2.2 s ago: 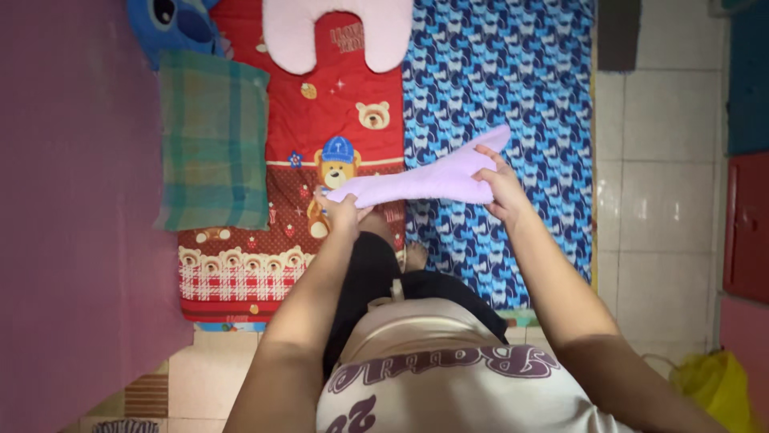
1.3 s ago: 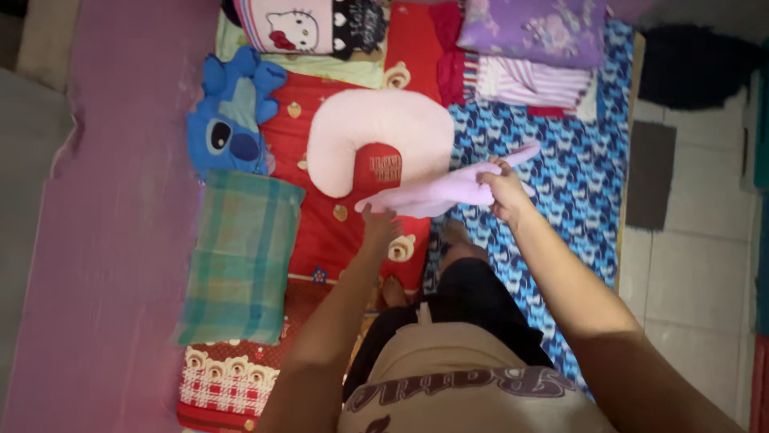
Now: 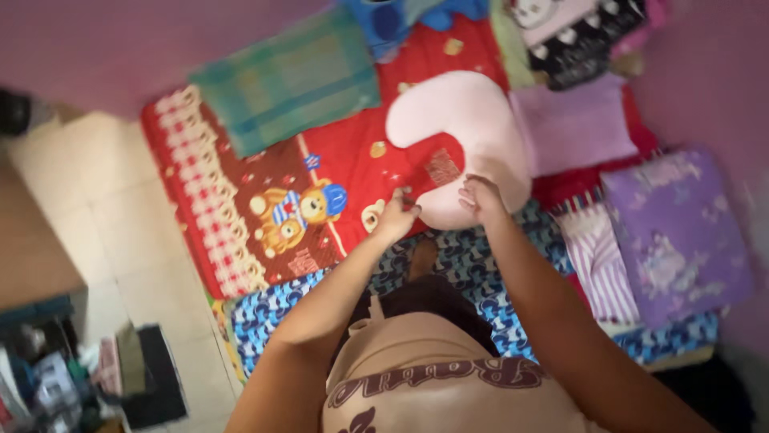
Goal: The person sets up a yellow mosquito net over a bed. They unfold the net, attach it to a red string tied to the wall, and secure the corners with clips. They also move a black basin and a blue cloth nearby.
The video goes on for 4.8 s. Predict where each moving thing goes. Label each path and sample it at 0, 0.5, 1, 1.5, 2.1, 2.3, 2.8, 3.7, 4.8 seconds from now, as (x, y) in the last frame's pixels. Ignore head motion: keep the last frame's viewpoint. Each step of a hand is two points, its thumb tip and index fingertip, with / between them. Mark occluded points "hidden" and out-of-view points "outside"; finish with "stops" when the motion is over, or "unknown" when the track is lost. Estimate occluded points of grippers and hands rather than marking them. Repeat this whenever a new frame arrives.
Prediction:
left hand: (417, 208)/(408, 190) (312, 263)/(306, 248) (233, 318)/(221, 306) (179, 357)/(173, 353) outside outside outside outside outside
right hand: (467, 181)/(466, 175) (376, 193)/(372, 188) (256, 238)/(253, 235) (160, 269)/(158, 267) (38, 368)/(41, 369) (28, 399)/(33, 399) outside outside outside

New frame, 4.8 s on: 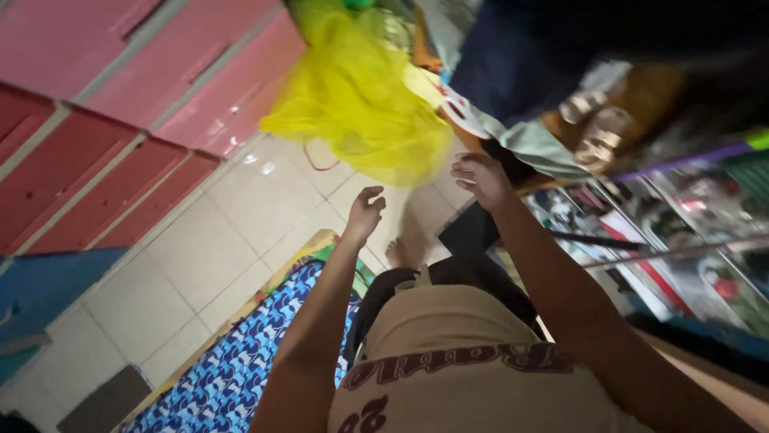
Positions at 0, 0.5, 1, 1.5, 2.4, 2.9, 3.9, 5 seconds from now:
yellow mosquito net: (354, 106) (354, 106) (354, 106) (361, 107) (351, 93) stops
large black basin: (655, 26) (655, 26) (655, 26) (655, 26) (655, 26) (655, 26) outside outside
left hand: (383, 200)/(381, 189) (332, 157)/(331, 150) (321, 116)/(318, 113) (307, 102)/(304, 97) (324, 130)/(324, 121) (355, 99)/(346, 92) (526, 62)/(533, 42) (613, 73)/(616, 49)
right hand: (464, 160)/(460, 156) (389, 103)/(387, 101) (357, 66)/(358, 62) (347, 48)/(343, 39) (327, 133)/(317, 129) (385, 76)/(381, 75) outside outside

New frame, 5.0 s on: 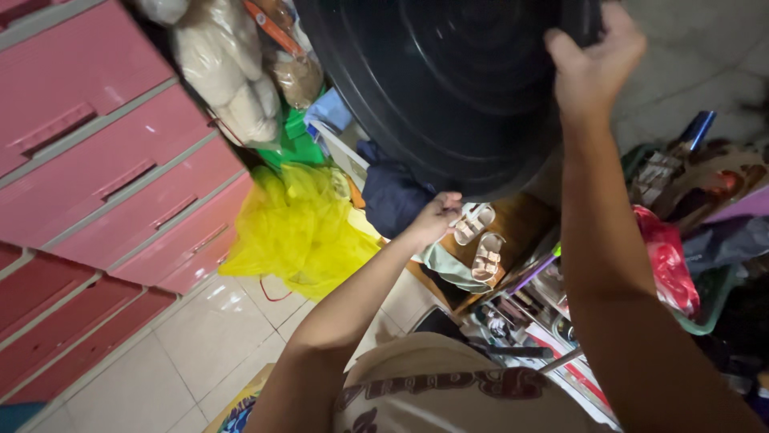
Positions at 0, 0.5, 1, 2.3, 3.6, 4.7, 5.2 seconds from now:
large black basin: (451, 72) (344, 125) (256, 169) outside outside outside outside
left hand: (458, 213)/(460, 197) (409, 232)/(408, 211) (269, 317)/(271, 314) outside outside outside (117, 296)/(134, 288)

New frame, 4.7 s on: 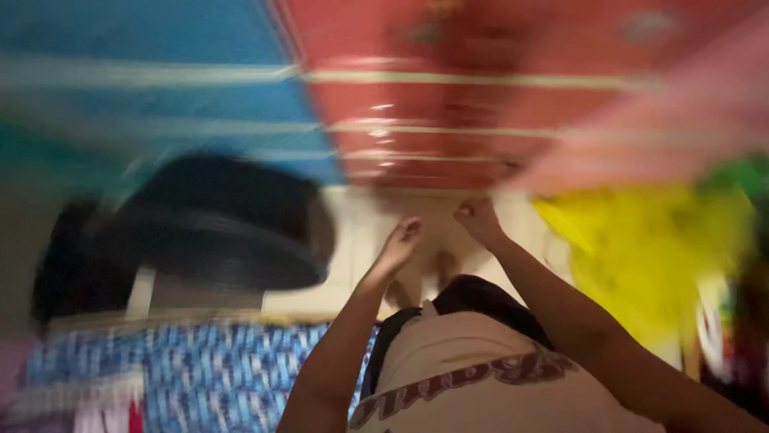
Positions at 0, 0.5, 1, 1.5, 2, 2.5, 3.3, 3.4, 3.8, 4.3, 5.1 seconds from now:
navy blue cloth with white lettering: hidden hidden outside outside outside outside outside outside outside (481, 379) (290, 299)
left hand: (420, 232)/(419, 219) (621, 277)/(618, 268) outside outside outside outside outside outside outside outside/(543, 417) (313, 345)/(302, 357)
right hand: (457, 215)/(461, 211) (658, 303)/(659, 306) outside outside outside outside outside outside outside (525, 350)/(505, 374) (276, 315)/(270, 314)

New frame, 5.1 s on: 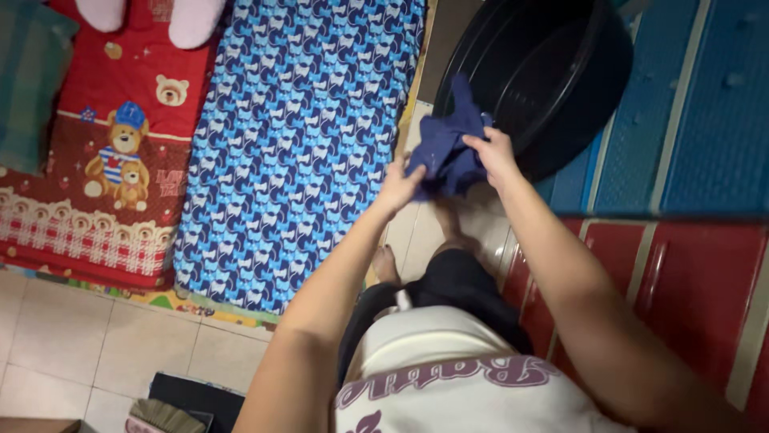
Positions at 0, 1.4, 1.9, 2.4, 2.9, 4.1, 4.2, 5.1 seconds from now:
navy blue cloth with white lettering: (451, 147) (482, 89) (481, 92) (481, 92) (481, 92) (481, 92) (481, 92) hidden
left hand: (423, 168)/(408, 153) (495, 102)/(477, 88) (440, 173)/(430, 163) (429, 119)/(427, 109) (412, 82)/(417, 75) (424, 41)/(428, 42) (420, 42)/(425, 42) (338, 247)/(331, 243)
right hand: (465, 138)/(466, 132) (483, 103)/(484, 101) (431, 132)/(428, 128) (492, 97)/(487, 95) (502, 58)/(498, 53) (523, 51)/(520, 48) (517, 52)/(513, 49) (332, 205)/(326, 208)

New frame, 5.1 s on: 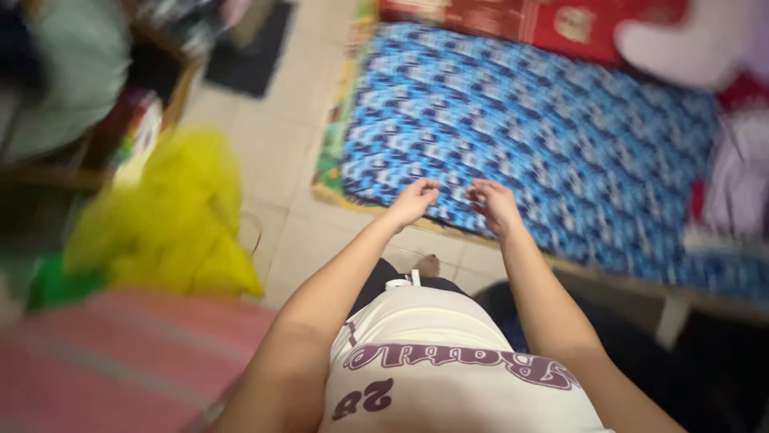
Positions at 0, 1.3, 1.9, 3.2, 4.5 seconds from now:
yellow mosquito net: (174, 223) (174, 223) (174, 223) (174, 223) (159, 218)
left hand: (436, 192)/(438, 186) (127, 164)/(131, 160) outside (141, 228)/(136, 240) (168, 193)/(158, 181)
right hand: (477, 188)/(473, 182) (139, 94)/(136, 97) outside (82, 180)/(89, 179) (145, 164)/(147, 176)

